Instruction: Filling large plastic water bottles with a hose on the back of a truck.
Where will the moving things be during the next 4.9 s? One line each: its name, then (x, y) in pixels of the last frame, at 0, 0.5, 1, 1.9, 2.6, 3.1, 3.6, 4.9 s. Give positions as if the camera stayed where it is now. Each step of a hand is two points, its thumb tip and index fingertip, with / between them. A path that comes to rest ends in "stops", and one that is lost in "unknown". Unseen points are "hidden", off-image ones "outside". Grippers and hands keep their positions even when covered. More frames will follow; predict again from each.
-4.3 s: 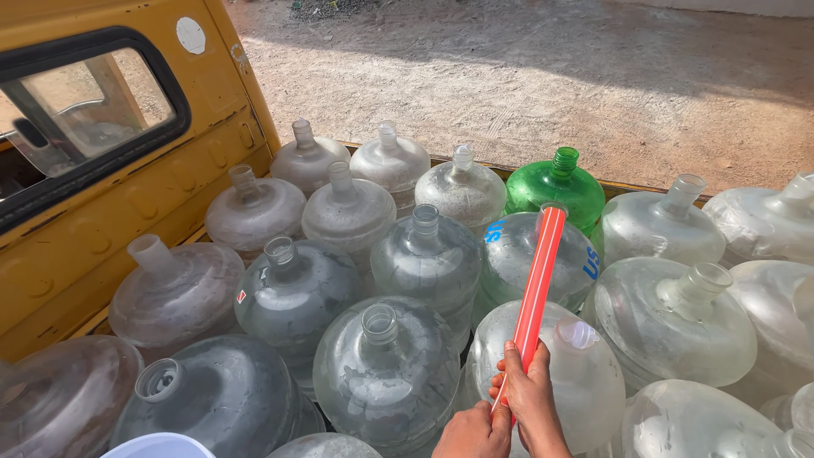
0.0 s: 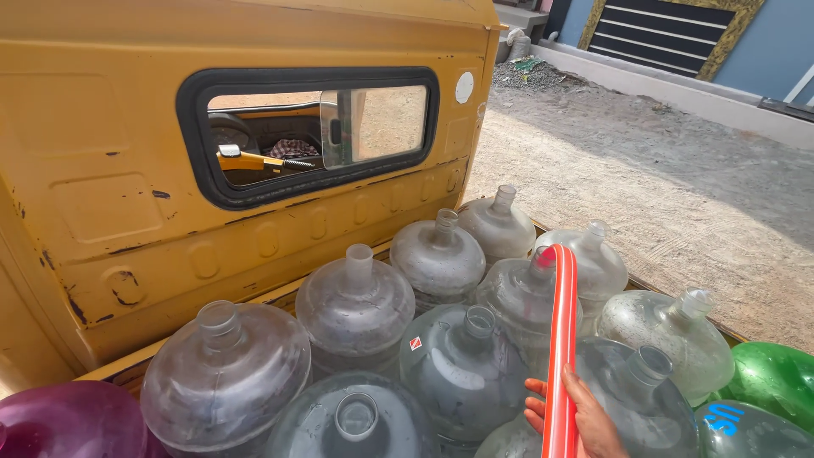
red hose with white stripes: (562, 343) (587, 363) (559, 375) (571, 428) (579, 430) (578, 419) (574, 419) (587, 431)
right hand: (571, 361)/(551, 363) (585, 366)/(580, 360) outside/(541, 453) outside outside outside outside outside

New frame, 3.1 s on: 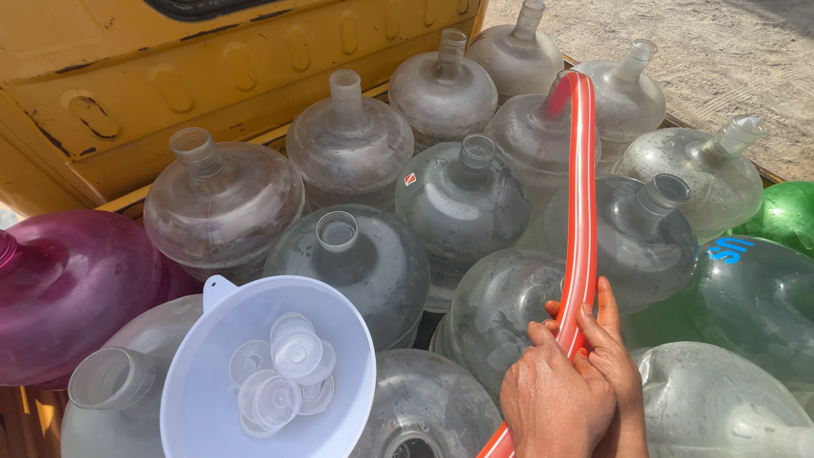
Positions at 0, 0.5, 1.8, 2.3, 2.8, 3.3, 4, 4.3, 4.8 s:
red hose with white stripes: (581, 232) (577, 232) (590, 243) (588, 212) (588, 216) stops
right hand: (588, 307)/(588, 277) (585, 306)/(569, 294) (594, 305)/(599, 284) (591, 307)/(600, 291) (587, 310)/(598, 292) (586, 314)/(599, 295) (586, 315)/(590, 291) stops

